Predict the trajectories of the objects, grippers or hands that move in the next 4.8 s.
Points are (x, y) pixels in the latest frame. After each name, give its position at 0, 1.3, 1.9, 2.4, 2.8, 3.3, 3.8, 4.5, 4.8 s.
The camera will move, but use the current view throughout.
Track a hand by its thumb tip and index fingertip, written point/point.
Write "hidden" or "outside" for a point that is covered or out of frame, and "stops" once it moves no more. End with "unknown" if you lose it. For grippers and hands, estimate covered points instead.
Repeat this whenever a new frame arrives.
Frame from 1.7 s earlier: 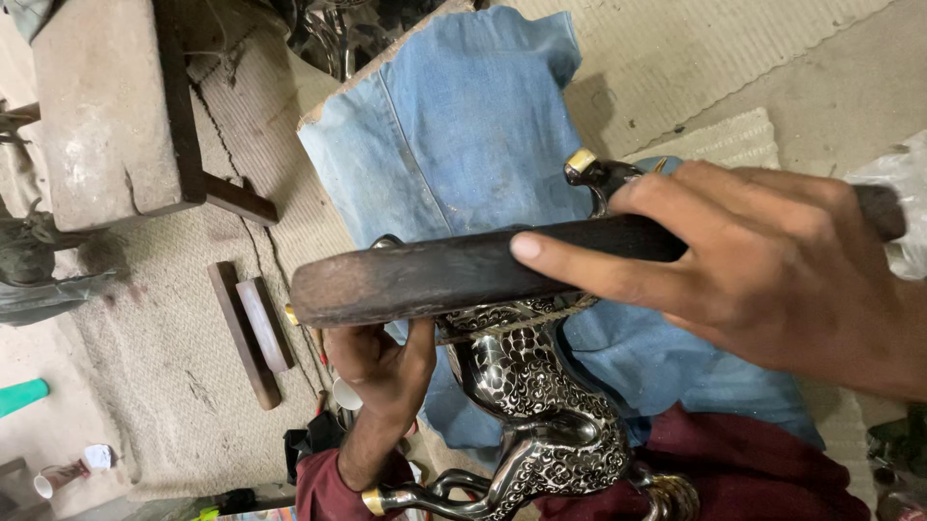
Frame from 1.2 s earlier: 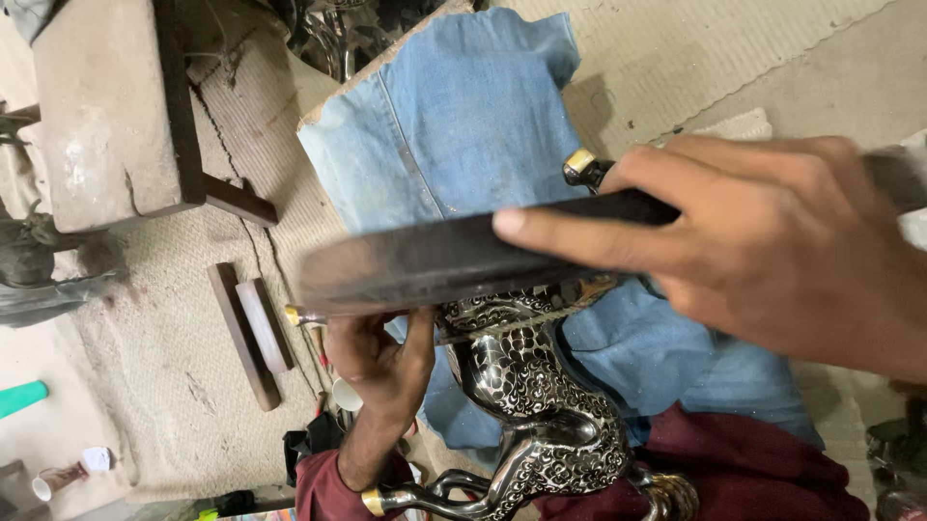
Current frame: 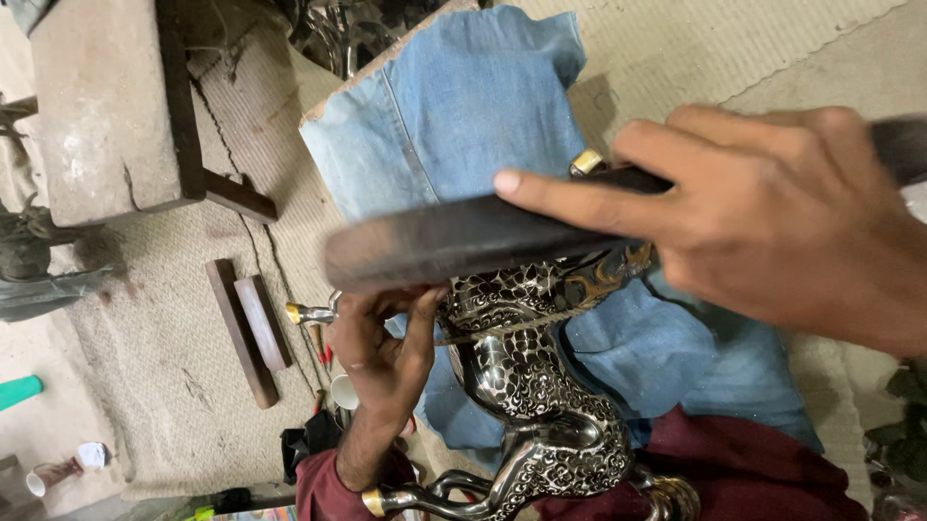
dark wooden mallet stick: (616, 207) (581, 275) (585, 258) (635, 252) (637, 255) (614, 244) (615, 199) (523, 193) (509, 177)
red-handled engraving chisel: hidden hidden hidden hidden hidden (366, 312) (387, 295) (402, 288) (408, 285)
left hand: (434, 289)/(398, 272) (431, 323)/(413, 301) (432, 322)/(413, 305) (441, 305)/(429, 312) (449, 330)/(437, 311) (402, 303)/(348, 303) (422, 288)/(352, 285) (438, 291)/(377, 285) (443, 288)/(372, 279)
right hand: (670, 183)/(524, 181) (595, 247)/(530, 262) (637, 225)/(556, 195) (670, 225)/(564, 235) (661, 236)/(565, 223) (679, 233)/(566, 210) (695, 171)/(557, 181) (610, 187)/(418, 166) (633, 170)/(418, 181)

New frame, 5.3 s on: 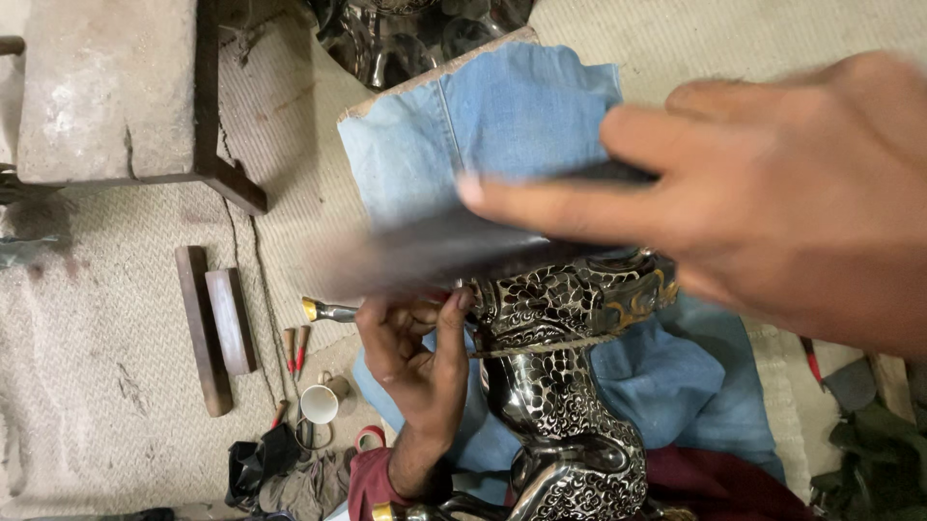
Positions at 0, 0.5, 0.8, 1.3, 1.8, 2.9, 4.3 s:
dark wooden mallet stick: (608, 210) (606, 196) (553, 156) (640, 187) (772, 330) (757, 346) (757, 346)
red-handled engraving chisel: (432, 297) (433, 292) (437, 295) (317, 366) hidden (414, 350) outside
short piece of rope: (536, 349) (536, 349) (536, 349) (536, 349) (536, 349) (547, 328) (700, 470)
left hand: (458, 297)/(409, 286) (460, 300)/(406, 277) (460, 301)/(410, 282) (350, 326)/(279, 360) (342, 355)/(320, 336) (467, 316)/(448, 302) outside
right hand: (699, 225)/(497, 188) (685, 208)/(509, 180) (655, 188)/(495, 113) (746, 192)/(651, 123) (734, 313)/(782, 250) (686, 191)/(678, 188) outside

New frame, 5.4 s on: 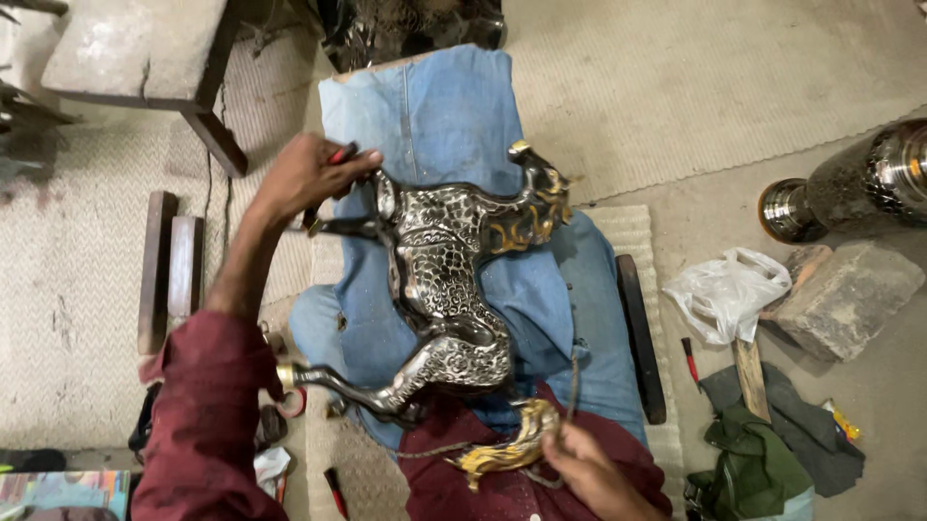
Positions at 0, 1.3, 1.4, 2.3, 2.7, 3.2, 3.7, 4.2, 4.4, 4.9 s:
dark wooden mallet stick: (640, 340) (640, 340) (640, 340) (640, 340) (640, 340) (640, 340) (640, 340) (674, 299) (758, 257) (712, 205)
red-handled engraving chisel: (340, 155) (519, 461) (490, 483) (314, 404) (368, 482) (418, 444) (412, 340) (406, 222) stops
engraved black and gold horse statue: (439, 278) (451, 259) (440, 252) (449, 255) (453, 261) (429, 235) stops
short piece of rope: (456, 447) (478, 408) stops
left hand: (392, 151)/(359, 186) (562, 467)/(580, 457) (531, 481)/(536, 472) (336, 369)/(340, 353) (390, 444)/(387, 418) (454, 428)/(443, 398) (433, 309)/(434, 278) (430, 240)/(402, 207) (427, 232)/(403, 198) (428, 234)/(403, 191)
right hand: (525, 412)/(505, 415) (371, 152)/(327, 121) (410, 176)/(351, 148) (563, 321)/(559, 319) (588, 261)/(577, 267) (568, 191)/(553, 162) (666, 306)/(692, 322) (680, 316)/(694, 295) (735, 321)/(745, 285) (663, 321)/(678, 273)

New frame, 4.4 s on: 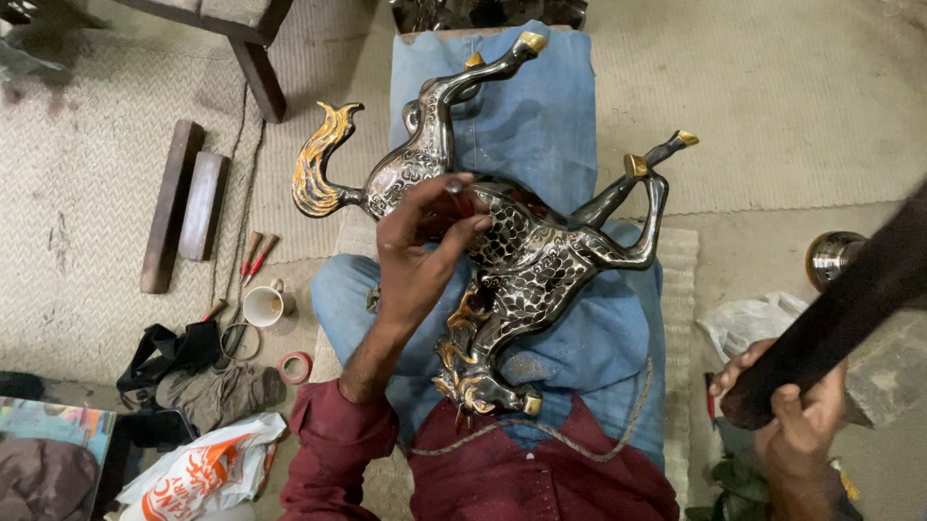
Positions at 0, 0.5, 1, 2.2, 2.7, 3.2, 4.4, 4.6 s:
dark wooden mallet stick: (840, 311) (807, 238) (785, 319) (650, 333) (638, 314) (634, 314) (659, 301) (643, 291)
red-handled engraving chisel: (461, 200) (463, 201) (543, 247) (559, 278) (563, 281) (564, 283) (559, 273) (555, 272)
left hand: (478, 220)/(462, 179) (480, 222)/(465, 172) (540, 269)/(562, 226) (548, 290)/(586, 266) (545, 296)/(585, 269) (545, 293)/(589, 271) (544, 294)/(585, 264) (547, 287)/(581, 254)
right hand: (779, 368)/(792, 332) (706, 355)/(731, 309) (691, 376)/(720, 351) (711, 379)/(736, 339) (719, 346)/(762, 310) (722, 343)/(723, 299) (740, 361)/(756, 309) (723, 353)/(734, 308)

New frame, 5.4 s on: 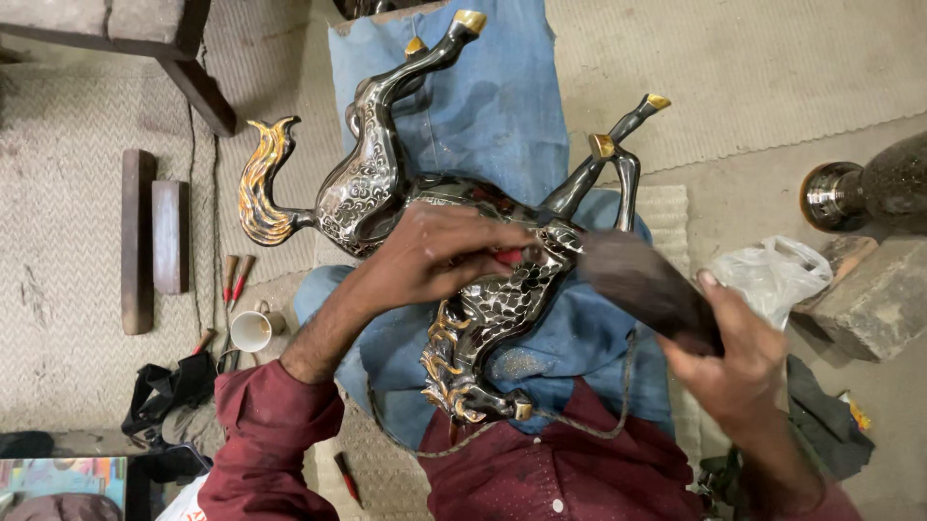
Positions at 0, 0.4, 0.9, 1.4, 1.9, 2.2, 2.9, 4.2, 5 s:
dark wooden mallet stick: (669, 301) (645, 263) (667, 257) (669, 259) (672, 266) (690, 244) (663, 245) (617, 198) (616, 197)
red-handled engraving chisel: (510, 256) (509, 252) (513, 252) (515, 253) (515, 254) (517, 239) (455, 221) (469, 237) (473, 241)
left hand: (503, 273)/(529, 236) (502, 272)/(523, 232) (506, 276)/(523, 235) (508, 275)/(527, 237) (509, 272)/(534, 235) (511, 264)/(529, 219) (470, 239)/(455, 191) (472, 257)/(467, 222) (474, 254)/(480, 233)
right hand: (663, 324)/(711, 280) (675, 306)/(687, 247) (675, 293)/(689, 226) (689, 295)/(704, 215) (715, 299)/(681, 229) (690, 286)/(722, 210) (685, 278)/(694, 195) (663, 244)/(618, 142) (667, 223)/(624, 137)

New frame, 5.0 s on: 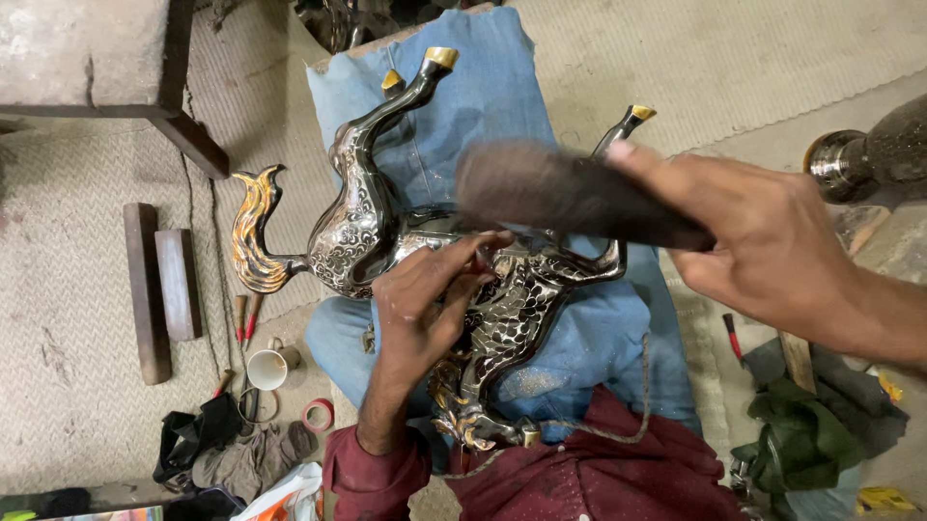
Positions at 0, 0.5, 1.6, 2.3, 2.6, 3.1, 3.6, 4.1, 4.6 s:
dark wooden mallet stick: (616, 205) (648, 209) (558, 188) (622, 201) (643, 209) (569, 186) (610, 193) (581, 195) (585, 206)
red-handled engraving chisel: (477, 262) (434, 264) (459, 260) (450, 265) (446, 268) (439, 272) hidden hidden hidden
left hand: (479, 274)/(482, 254) (454, 268)/(421, 238) (457, 276)/(445, 254) (467, 274)/(464, 247) (464, 271)/(455, 252) (464, 269)/(434, 257) (465, 272)/(443, 263) (444, 289)/(378, 278) (452, 295)/(397, 276)
right hand: (670, 225)/(616, 148) (674, 195)/(576, 171) (626, 221)/(529, 126) (667, 204)/(562, 160) (673, 189)/(549, 193) (652, 209)/(560, 131) (621, 180)/(498, 195) (557, 195)/(429, 237) (522, 240)/(376, 267)

